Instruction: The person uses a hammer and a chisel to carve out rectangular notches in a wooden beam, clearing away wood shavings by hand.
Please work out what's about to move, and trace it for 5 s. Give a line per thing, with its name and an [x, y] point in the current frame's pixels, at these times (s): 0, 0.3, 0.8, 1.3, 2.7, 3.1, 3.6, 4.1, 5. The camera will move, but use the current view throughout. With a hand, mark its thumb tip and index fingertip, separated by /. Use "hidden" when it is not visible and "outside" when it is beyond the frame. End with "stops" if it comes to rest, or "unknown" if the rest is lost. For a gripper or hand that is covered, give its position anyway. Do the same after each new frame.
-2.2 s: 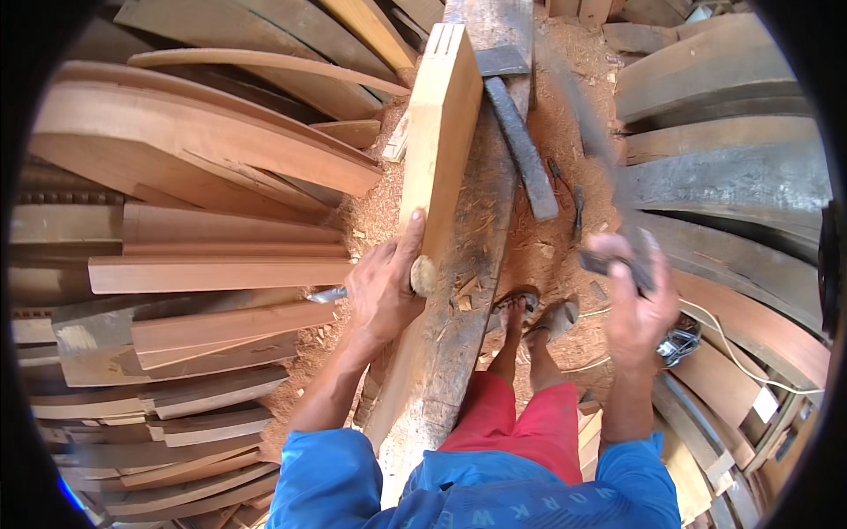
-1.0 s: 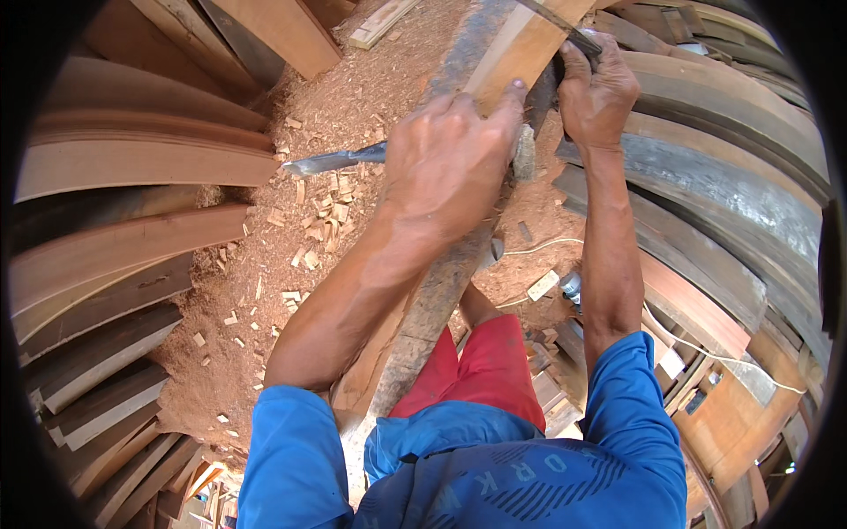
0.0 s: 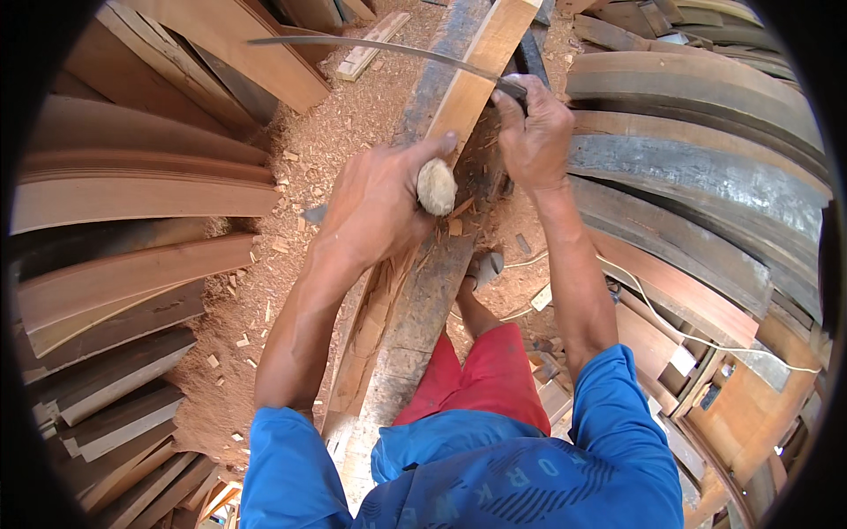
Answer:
light wooden board with notched ends: [430, 185] [424, 196] [424, 196] [412, 194] [430, 160] stops
chisel with a worn wooden handle: [390, 198] [381, 225] [314, 376] [334, 382] [340, 223] outside [529, 5] [540, 9] [510, 20]
dark square-headed mallet: [532, 56] [532, 56] [532, 56] [532, 56] [588, 96] [760, 119] [766, 104] [692, 12] [644, 12]
metal try square: [430, 56] [542, 65] [578, 214] [580, 207] stops
left hand: [435, 194]/[452, 142] [419, 227]/[411, 162] [367, 390]/[323, 312] [373, 378]/[345, 331] [391, 210]/[364, 174] outside outside outside outside
right hand: [502, 89]/[506, 83] [556, 120]/[563, 107] [579, 239]/[577, 238] [565, 180]/[567, 160] [583, 155]/[586, 150] [758, 114]/[747, 84] [769, 81]/[757, 63] outside [639, 5]/outside

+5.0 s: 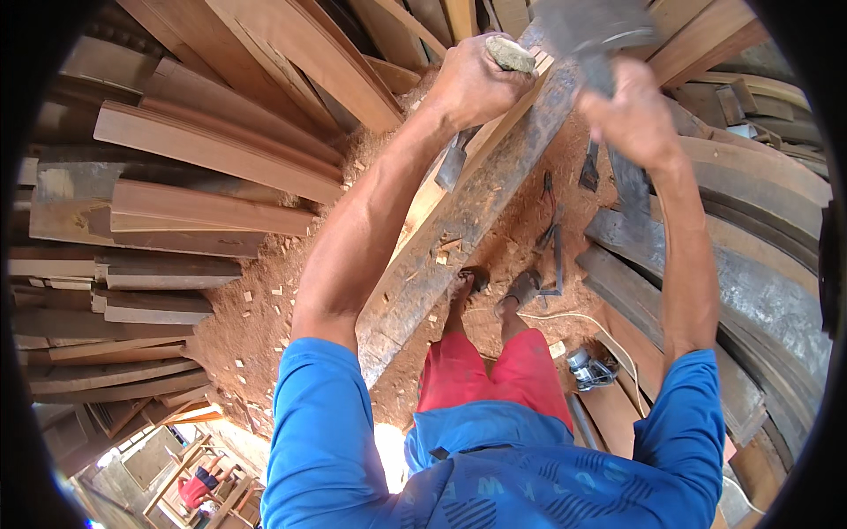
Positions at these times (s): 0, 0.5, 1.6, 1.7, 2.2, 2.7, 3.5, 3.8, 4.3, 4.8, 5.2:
light wooden board with notched ends: [431, 201] [431, 201] [411, 222] [412, 219] [425, 226] [445, 241] [423, 217] [424, 214] [422, 214] [436, 199] [475, 209]
chisel with a worn wooden handle: [474, 116] [558, 226] [564, 309] [561, 313] [557, 310] [555, 314] [546, 307] [552, 308] [549, 309] [550, 307] [577, 327]
dark square-headed mallet: [609, 99] [583, 220] [573, 307] [571, 313] [569, 312] [565, 324] [557, 314] [565, 315] [562, 315] [564, 317] [590, 332]
left hand: [534, 75]/[518, 74] [624, 287]/[622, 269] [405, 248]/[401, 222] [407, 244]/[405, 227] [373, 314]/[362, 274] [412, 329]/[397, 286] [414, 256]/[389, 228] [410, 249]/[402, 230] [420, 245]/[414, 223] [445, 215]/[412, 181] [485, 217]/[492, 193]
right hand: [582, 97]/[581, 83] [583, 254]/[572, 246] [575, 290]/[562, 276] [572, 293]/[560, 280] [567, 287]/[558, 278] [560, 295]/[554, 295] [553, 284]/[545, 283] [562, 286]/[552, 285] [559, 286]/[550, 286] [561, 286]/[552, 286] [591, 305]/[584, 304]

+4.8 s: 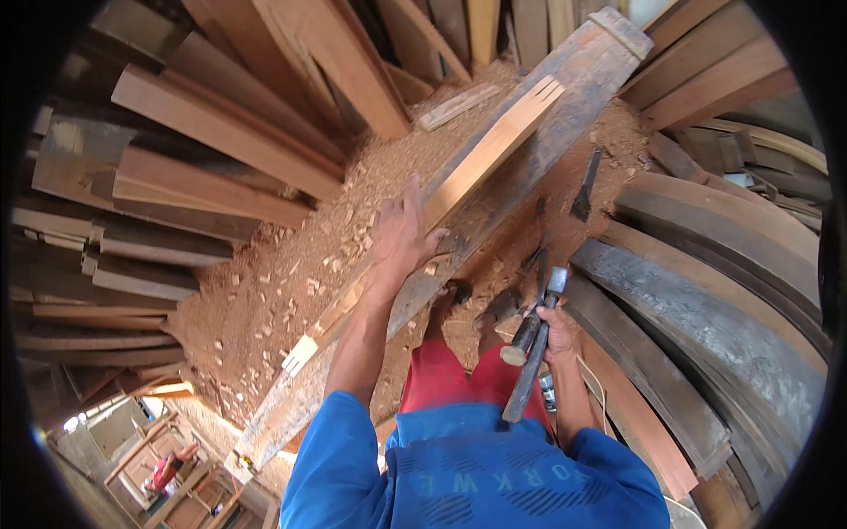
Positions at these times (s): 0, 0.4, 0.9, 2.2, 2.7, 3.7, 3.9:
light wooden board with notched ends: [434, 212] [481, 225] [484, 217] [412, 252] [404, 265] [386, 283] [389, 276]
chisel with a worn wooden handle: [528, 327] [552, 348] [559, 384] [540, 337] [546, 270] [519, 320] [542, 326]
dark square-headed mallet: [540, 337] [561, 355] [567, 392] [554, 340] [553, 286] [532, 332] [554, 334]
left hand: [441, 229]/[415, 192] [478, 235]/[487, 213] [473, 257]/[488, 257] [395, 286]/[382, 259] [403, 270]/[405, 242] [366, 310]/[353, 287] [364, 307]/[345, 288]
right hand: [541, 309]/[532, 307] [567, 329]/[560, 328] [574, 370]/[569, 371] [552, 319]/[546, 324] [542, 269]/[541, 272] [521, 310]/[522, 311] [548, 311]/[546, 313]

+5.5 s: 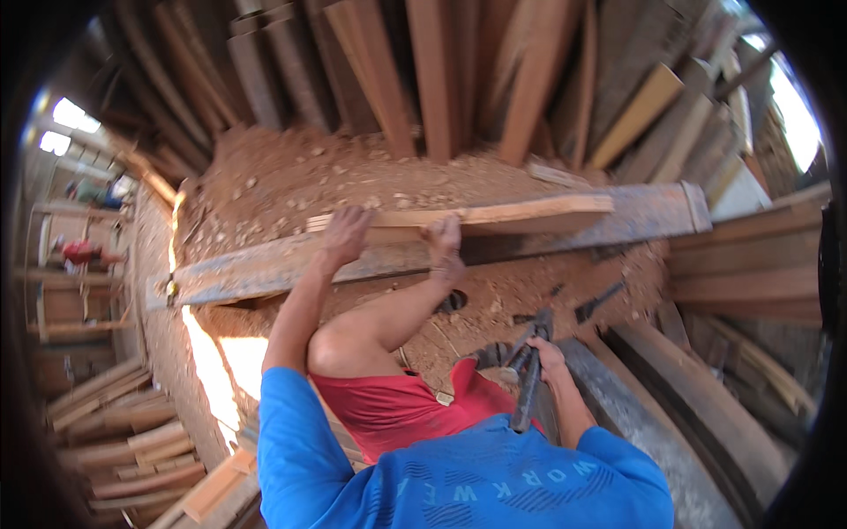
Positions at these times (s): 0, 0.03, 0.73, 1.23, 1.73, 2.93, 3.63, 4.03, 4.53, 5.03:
light wooden board with notched ends: [463, 220] [458, 221] [457, 214] [445, 223] [461, 233] stops
chisel with a worn wooden handle: [524, 349] [520, 349] [530, 345] [558, 314] [593, 278] [542, 163] [455, 193] [438, 215] [438, 214] [460, 218]
dark square-headed mallet: [533, 364] [531, 362] [535, 361] [556, 333] [568, 312] [550, 333] [533, 322] [519, 338] [522, 342] [528, 344]
left hand: [365, 239]/[371, 210] [362, 239]/[367, 209] [366, 225]/[366, 205] [370, 239]/[379, 210] [587, 293]/[609, 280] [588, 204]/[587, 199] [507, 205]/[509, 203] [487, 221]/[489, 222] [485, 222]/[485, 219] [507, 225]/[505, 227]
right hand: [528, 340]/[525, 344] [528, 340]/[525, 344] [545, 335]/[539, 339] [573, 303]/[564, 307] [593, 273]/[579, 263] [532, 324]/[533, 333] [514, 321]/[518, 328] [505, 334]/[508, 337] [508, 328]/[509, 338] [511, 340]/[514, 341]

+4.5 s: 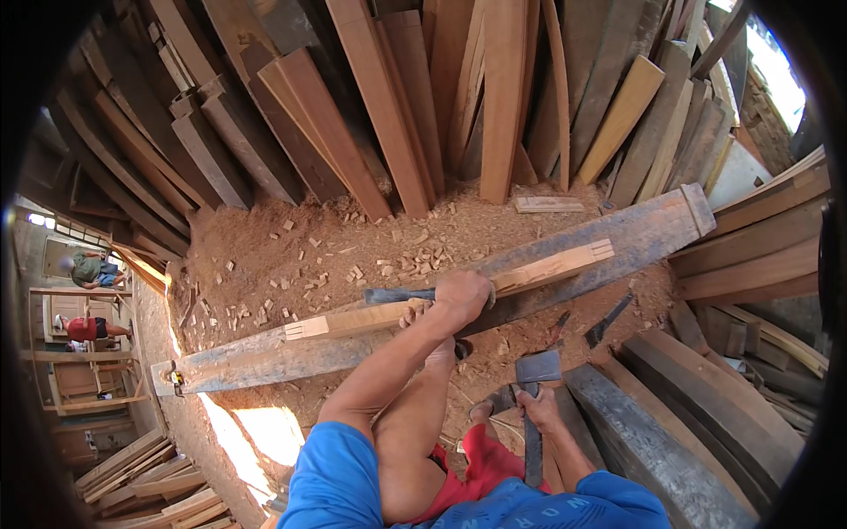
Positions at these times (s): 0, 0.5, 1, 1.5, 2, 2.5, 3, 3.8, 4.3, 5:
chisel with a worn wooden handle: [423, 295] [449, 288] [450, 287] [455, 281] [425, 287] [600, 234] [607, 236] [612, 242] [605, 235] [603, 237]
dark square-headed mallet: [533, 403] [541, 398] [529, 393] [546, 400] [535, 405] [606, 371] [688, 361] [721, 347] [742, 316] [690, 252]
left hand: [475, 295]/[476, 290] [501, 291]/[500, 290] [502, 286]/[502, 285] [508, 288]/[508, 286] [486, 287]/[490, 284] [661, 216]/[641, 205] [661, 214]/[652, 210] [662, 231]/[654, 222] [658, 216]/[649, 208] [659, 225]/[652, 213]
right hand: [518, 392]/[520, 401] [524, 397]/[527, 397] [513, 395]/[516, 395] [528, 398]/[530, 401] [520, 399]/[521, 398] [596, 366]/[596, 360] [684, 353]/[690, 338] [725, 339]/[731, 313] [772, 301]/[775, 272] [686, 237]/[692, 243]

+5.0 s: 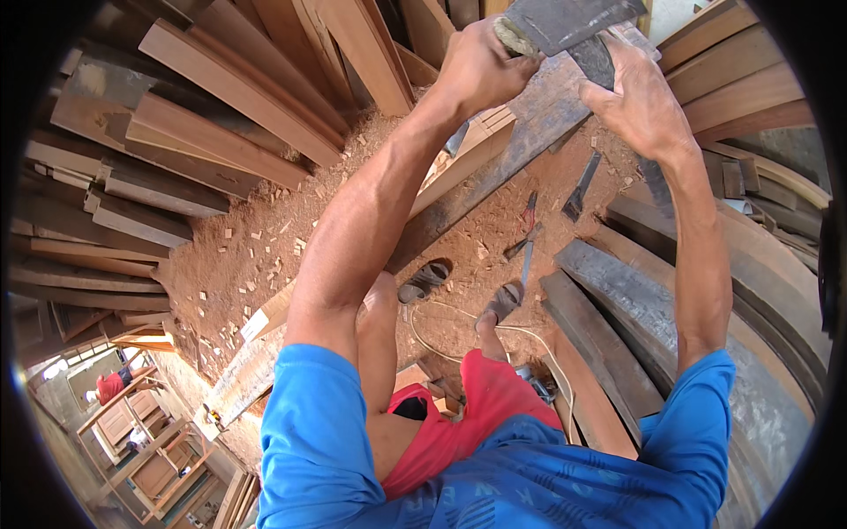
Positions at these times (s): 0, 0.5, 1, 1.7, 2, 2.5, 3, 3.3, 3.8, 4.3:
chisel with a worn wooden handle: [474, 99] [468, 104] [470, 93] [477, 105] [465, 109] [469, 113] [460, 112] [481, 111] [470, 115] [457, 121]
dark square-headed mallet: [606, 73] [602, 74] [719, 126] [698, 98] [605, 81] [608, 87] [601, 86] [660, 103] [633, 94] [580, 94]
left hand: [543, 54]/[529, 44] [537, 61]/[524, 49] [533, 31]/[521, 29] [546, 68]/[531, 58] [534, 64]/[520, 57] [545, 76]/[529, 66] [529, 73]/[516, 62] [553, 75]/[538, 62] [546, 82]/[533, 72] [532, 80]/[515, 70]
right hand: [589, 55]/[605, 62] [566, 54]/[578, 34] [721, 65]/[717, 64] [681, 28]/[680, 38] [581, 77]/[591, 57] [581, 86]/[580, 55] [562, 74]/[576, 70] [655, 29]/[658, 36] [589, 57]/[602, 39] [562, 90]/[571, 56]

